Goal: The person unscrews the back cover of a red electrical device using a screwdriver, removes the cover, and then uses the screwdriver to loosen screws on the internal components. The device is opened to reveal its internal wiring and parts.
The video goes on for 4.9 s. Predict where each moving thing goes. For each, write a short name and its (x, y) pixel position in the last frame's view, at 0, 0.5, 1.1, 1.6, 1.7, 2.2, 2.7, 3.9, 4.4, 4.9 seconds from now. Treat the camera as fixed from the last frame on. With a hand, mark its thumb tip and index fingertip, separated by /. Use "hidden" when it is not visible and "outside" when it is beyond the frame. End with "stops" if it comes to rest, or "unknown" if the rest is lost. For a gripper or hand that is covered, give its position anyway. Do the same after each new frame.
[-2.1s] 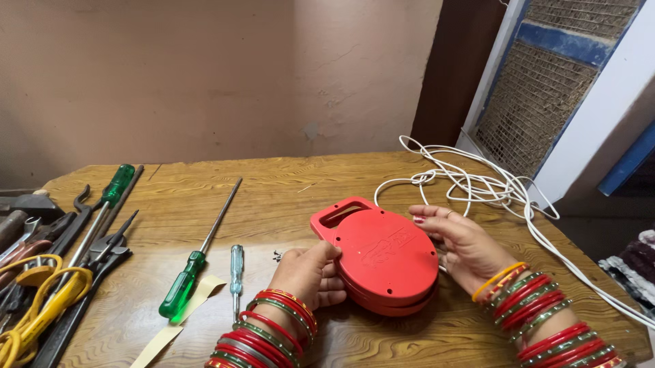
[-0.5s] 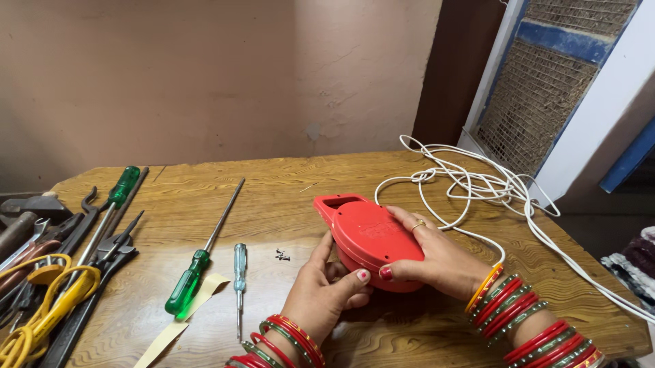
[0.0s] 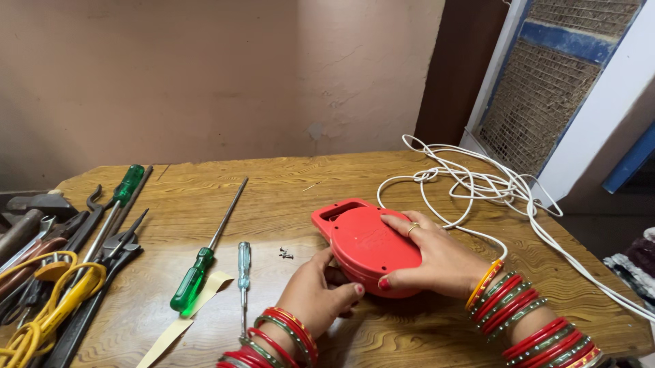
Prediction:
red extension cord reel: (372, 245) (390, 250) (390, 252) (392, 251) (392, 251) (390, 252) (391, 256) (385, 259) (379, 255) (382, 250)
left hand: (362, 288)/(357, 256) (392, 267)/(343, 198) (418, 296)/(377, 215) (417, 289)/(381, 219) (418, 291)/(381, 221) (429, 277)/(368, 224) (405, 306)/(374, 210) (338, 225)/(334, 201) (350, 259)/(337, 281) (356, 272)/(337, 261)
right hand: (387, 285)/(385, 213) (444, 208)/(437, 200) (432, 272)/(416, 264) (426, 269)/(411, 262) (425, 269)/(410, 262) (426, 268)/(412, 258) (427, 267)/(417, 257) (450, 252)/(453, 270) (415, 233)/(414, 238) (421, 232)/(419, 233)

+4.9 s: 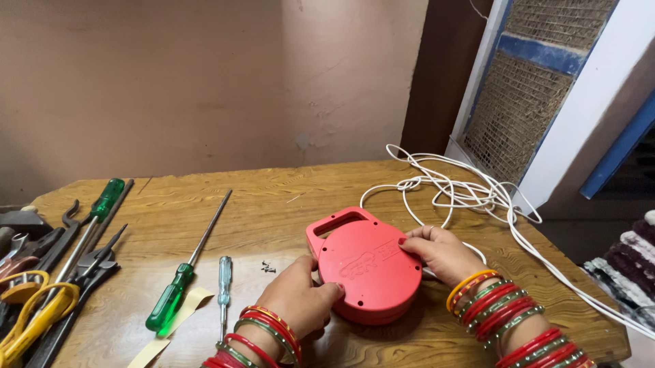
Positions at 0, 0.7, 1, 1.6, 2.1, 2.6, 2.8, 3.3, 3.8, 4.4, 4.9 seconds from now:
red extension cord reel: (366, 262) (371, 251) (377, 248) (378, 247) (374, 248) (375, 249) (377, 250) (377, 249) (383, 248) stops
small clear blue tester screwdriver: (224, 290) (224, 290) (224, 290) (224, 290) (224, 290) (229, 272) (231, 265) (237, 246) (316, 244) (327, 247) (338, 253)
left hand: (339, 286)/(321, 275) (343, 279)/(324, 244) (344, 280)/(326, 234) (340, 280)/(325, 230) (340, 283)/(324, 230) (282, 244)/(268, 223) (233, 265)/(220, 265) (241, 241)/(210, 211) (328, 252)/(309, 203) (339, 263)/(326, 218) (349, 271)/(337, 225)
right hand: (406, 242)/(404, 243) (411, 241)/(408, 233) (418, 240)/(412, 226) (414, 238)/(410, 216) (401, 232)/(401, 205) (397, 227)/(397, 229) (398, 229)/(399, 231) (398, 226)/(400, 229) (403, 227)/(409, 225) stops

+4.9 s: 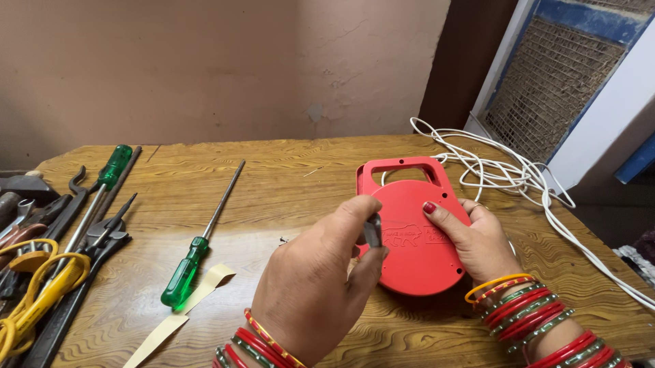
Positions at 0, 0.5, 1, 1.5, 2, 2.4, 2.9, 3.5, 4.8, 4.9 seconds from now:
small clear blue tester screwdriver: (374, 233) (386, 235) (382, 255) (380, 248) (379, 241) (383, 238) (388, 235) hidden (377, 232) (373, 235)
left hand: (381, 253)/(370, 200) (386, 250)/(387, 205) (408, 257)/(375, 243) (394, 256)/(389, 208) (401, 237)/(370, 221) (388, 245)/(384, 209) (407, 240)/(385, 212) (410, 231)/(377, 238) (393, 237)/(371, 221) (401, 238)/(361, 230)

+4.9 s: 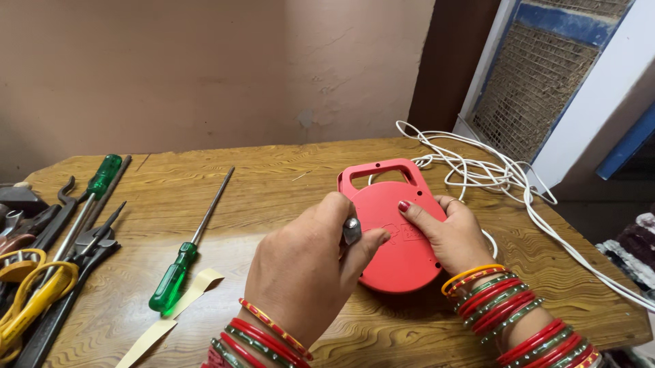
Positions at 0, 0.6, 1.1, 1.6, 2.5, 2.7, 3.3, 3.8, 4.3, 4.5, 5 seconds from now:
small clear blue tester screwdriver: (351, 232) (358, 247) (352, 229) hidden hidden hidden hidden hidden (338, 234) (308, 219) (263, 299)
left hand: (380, 235)/(343, 229) (364, 259)/(370, 219) (376, 235)/(341, 221) (361, 242)/(368, 201) (362, 249)/(358, 214) (372, 231)/(353, 219) (372, 255)/(364, 231) (385, 241)/(365, 226) (370, 228)/(343, 214) (330, 191)/(308, 197) (266, 257)/(231, 248)

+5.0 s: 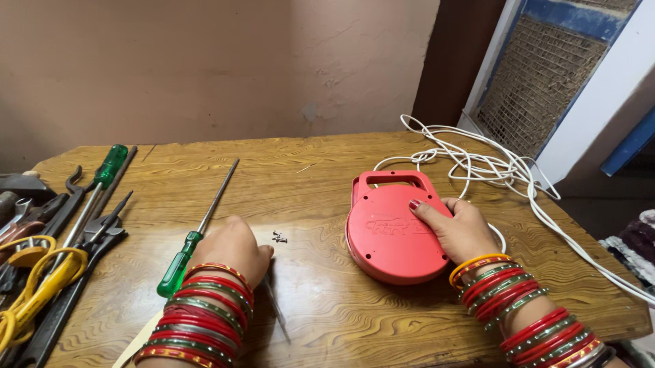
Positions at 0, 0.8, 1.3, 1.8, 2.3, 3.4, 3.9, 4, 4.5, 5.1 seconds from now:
red extension cord reel: (397, 228) (402, 226) (403, 225) (404, 227) (401, 231) (397, 239) (401, 235) (403, 233) (411, 224) (412, 222)
small clear blue tester screwdriver: (268, 288) (253, 260) (253, 260) (253, 260) (253, 260) (257, 257) (342, 242) (343, 239) (297, 193) (342, 221)
left hand: (270, 248)/(235, 238) (395, 294)/(358, 197) (363, 271)/(352, 192) (354, 232)/(349, 191) (355, 241)/(348, 197) (259, 236)/(253, 265) (331, 222)/(335, 234) (333, 220)/(338, 232) (309, 198)/(284, 180) (356, 241)/(346, 188)
right hand: (418, 205)/(423, 207) (422, 202)/(425, 206) (433, 194)/(430, 199) (442, 190)/(435, 195) (435, 195)/(430, 198) (408, 203)/(412, 223) (412, 199)/(418, 213) (418, 196)/(426, 208) (430, 187)/(438, 192) (433, 186)/(439, 187)

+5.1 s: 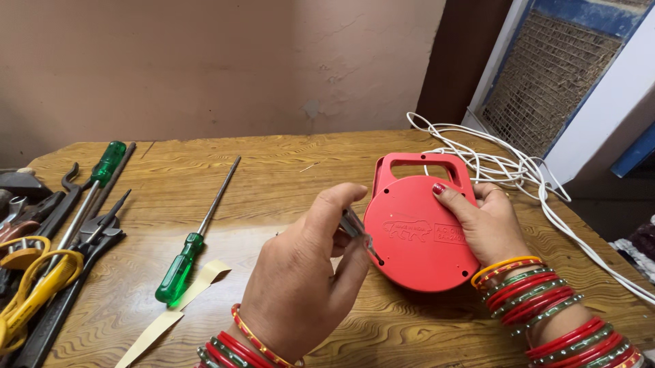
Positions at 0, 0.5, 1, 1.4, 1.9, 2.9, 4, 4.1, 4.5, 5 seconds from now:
small clear blue tester screwdriver: (355, 228) (364, 237) (364, 233) (369, 227) (373, 228) (381, 229) (390, 226) (394, 233) (376, 240) hidden
left hand: (367, 246)/(357, 190) (371, 252)/(369, 209) (374, 242)/(364, 221) (387, 232)/(370, 210) (400, 248)/(396, 211) (404, 221)/(384, 211) (397, 230)/(387, 221) (394, 236)/(392, 226) (397, 216)/(368, 215) (381, 236)/(376, 206)
right hand: (443, 188)/(449, 189) (442, 189)/(446, 189) (444, 188)/(454, 188) (443, 189)/(454, 191) (442, 188)/(451, 190) (436, 190)/(454, 190) (439, 189)/(462, 187) stops

